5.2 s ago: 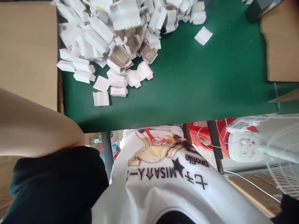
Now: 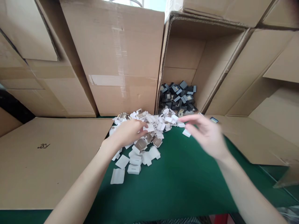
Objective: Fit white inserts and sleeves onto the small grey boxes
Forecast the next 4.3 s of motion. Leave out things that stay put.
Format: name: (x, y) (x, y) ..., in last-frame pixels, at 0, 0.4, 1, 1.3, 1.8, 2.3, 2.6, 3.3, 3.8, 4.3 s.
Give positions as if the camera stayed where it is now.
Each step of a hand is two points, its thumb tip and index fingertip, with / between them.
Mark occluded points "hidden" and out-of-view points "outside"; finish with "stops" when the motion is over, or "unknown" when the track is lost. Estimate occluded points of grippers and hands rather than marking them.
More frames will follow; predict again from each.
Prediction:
small grey box: (214, 120) (214, 120) (207, 120) (206, 122) (201, 148) (201, 148) (211, 168) (199, 141) hidden hidden
white folded card insert: hidden hidden (172, 132) (185, 138) (181, 146) (182, 148) (182, 140) (185, 144) (186, 140) (188, 146)
left hand: (148, 130)/(147, 131) (148, 141)/(151, 132) (171, 136)/(173, 125) (185, 140)/(183, 130) (174, 150)/(181, 139) (181, 148)/(184, 144) (182, 141)/(181, 140) (185, 144)/(186, 143) (190, 146)/(186, 139) (188, 143)/(187, 141)
right hand: (184, 126)/(180, 121) (187, 131)/(189, 124) (203, 125)/(201, 126) (204, 128)/(199, 125) (204, 127)/(200, 128) (203, 157)/(191, 152) (211, 162)/(203, 159) (202, 138)/(198, 135) (192, 147)/(191, 145) (195, 148)/(194, 149)

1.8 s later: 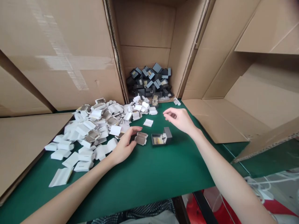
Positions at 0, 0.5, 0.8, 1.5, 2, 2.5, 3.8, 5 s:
small grey box: (162, 138) (162, 138) (167, 157) (155, 130) hidden hidden (147, 129) (147, 135)
white folded card insert: (141, 138) (142, 140) (140, 132) (141, 136) (139, 131) (142, 137) (139, 143) (149, 132)
left hand: (133, 143)/(141, 131) (140, 140)/(145, 135) (138, 133)/(140, 132) (139, 135)/(143, 134) (141, 137)/(142, 129) (140, 134)/(145, 132) (139, 142)/(134, 142) (153, 144)/(148, 120)
right hand: (165, 115)/(163, 116) (156, 148)/(150, 143) (164, 152)/(159, 149) (155, 127)/(154, 125) (145, 138)/(143, 136) (148, 139)/(145, 140) (146, 145)/(143, 149) (153, 132)/(154, 138)

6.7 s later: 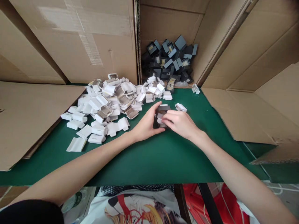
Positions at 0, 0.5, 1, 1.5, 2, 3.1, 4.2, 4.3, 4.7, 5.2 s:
small grey box: (163, 116) (162, 116) (162, 116) (162, 115) (162, 115) (161, 112) (159, 113) (159, 114) (158, 114) (158, 111)
white folded card insert: (161, 118) (162, 116) (161, 117) (161, 115) (161, 115) (160, 113) (158, 112) stops
white folded card sleeve: (181, 108) (181, 108) (181, 108) (181, 108) (181, 108) (181, 108) (177, 109) (177, 109) (176, 109) (166, 119)
left hand: (164, 129)/(162, 103) (164, 130)/(163, 103) (165, 130)/(162, 103) (162, 118)/(160, 108) (160, 121)/(162, 106) (156, 114)/(159, 112) (156, 115)/(159, 111) (156, 116)/(160, 112) (156, 116)/(160, 111) (157, 117)/(162, 109)
right hand: (164, 119)/(163, 122) (167, 118)/(166, 119) (164, 117)/(167, 120) (166, 116)/(162, 116) (166, 118)/(164, 115) (163, 113)/(161, 112) (179, 113)/(177, 106) (178, 112)/(177, 105) (176, 113)/(176, 106) (169, 123)/(168, 116)

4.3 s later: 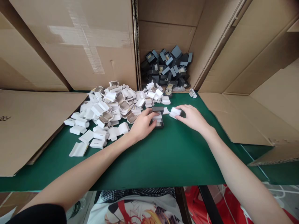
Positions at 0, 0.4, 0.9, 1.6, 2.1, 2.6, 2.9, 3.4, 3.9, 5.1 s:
white folded card sleeve: (175, 113) (175, 113) (165, 123) (160, 120) (159, 119) (159, 119) (159, 119) (159, 120) (160, 121) (158, 122)
left hand: (156, 120)/(159, 116) (156, 120)/(159, 115) (156, 121)/(161, 113) (159, 126)/(165, 112) (160, 125)/(161, 112) (161, 126)/(161, 115) (159, 125)/(161, 113) (154, 117)/(161, 114) (155, 118)/(160, 115) (155, 120)/(154, 121)
right hand: (176, 116)/(175, 110) (174, 117)/(174, 110) (168, 127)/(167, 120) (163, 124)/(159, 122) (164, 121)/(164, 118) (163, 121)/(163, 116) (164, 120)/(161, 115) (164, 122)/(160, 117) (165, 122)/(161, 118) (165, 120)/(164, 121)

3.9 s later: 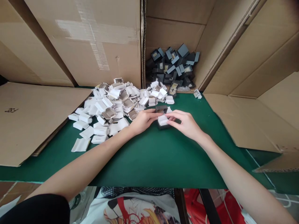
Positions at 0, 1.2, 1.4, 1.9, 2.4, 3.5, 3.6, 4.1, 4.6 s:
small grey box: (163, 118) (159, 116) stops
white folded card sleeve: (163, 120) (161, 121) (160, 121) (159, 120) (159, 120) (159, 121) (159, 121) stops
left hand: (158, 117)/(163, 114) (158, 119)/(157, 120) (160, 127)/(157, 119) (162, 129)/(156, 119) (163, 129)/(155, 119) (156, 120)/(157, 116) (156, 119)/(157, 116) (158, 120)/(156, 118) (156, 118)/(157, 118)
right hand: (168, 122)/(164, 117) (168, 119)/(167, 121) (166, 121)/(166, 123) (165, 121)/(164, 121) (167, 121)/(164, 121) (165, 121)/(157, 117) (163, 122)/(157, 116) (160, 119)/(157, 118) (160, 118)/(159, 121)

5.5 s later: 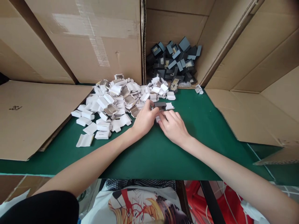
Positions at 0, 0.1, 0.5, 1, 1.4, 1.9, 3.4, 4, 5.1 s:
white folded card sleeve: (158, 118) (158, 118) (157, 112) (157, 113) (157, 112) (156, 111) (156, 111) (156, 111) (158, 115)
left hand: (158, 113)/(157, 115) (157, 112)/(156, 115) (154, 123)/(158, 117) (154, 120)/(157, 116) (152, 120)/(158, 117) (154, 121)/(159, 115) (156, 123)/(158, 117) (153, 123)/(159, 114) (154, 127)/(159, 117)
right hand: (160, 120)/(158, 115) (159, 122)/(157, 114) (167, 117)/(159, 113) (165, 119)/(157, 114) (168, 121)/(157, 114) (169, 114)/(161, 112) (164, 115)/(157, 106) (163, 115)/(157, 109) (101, 126)/(103, 124)

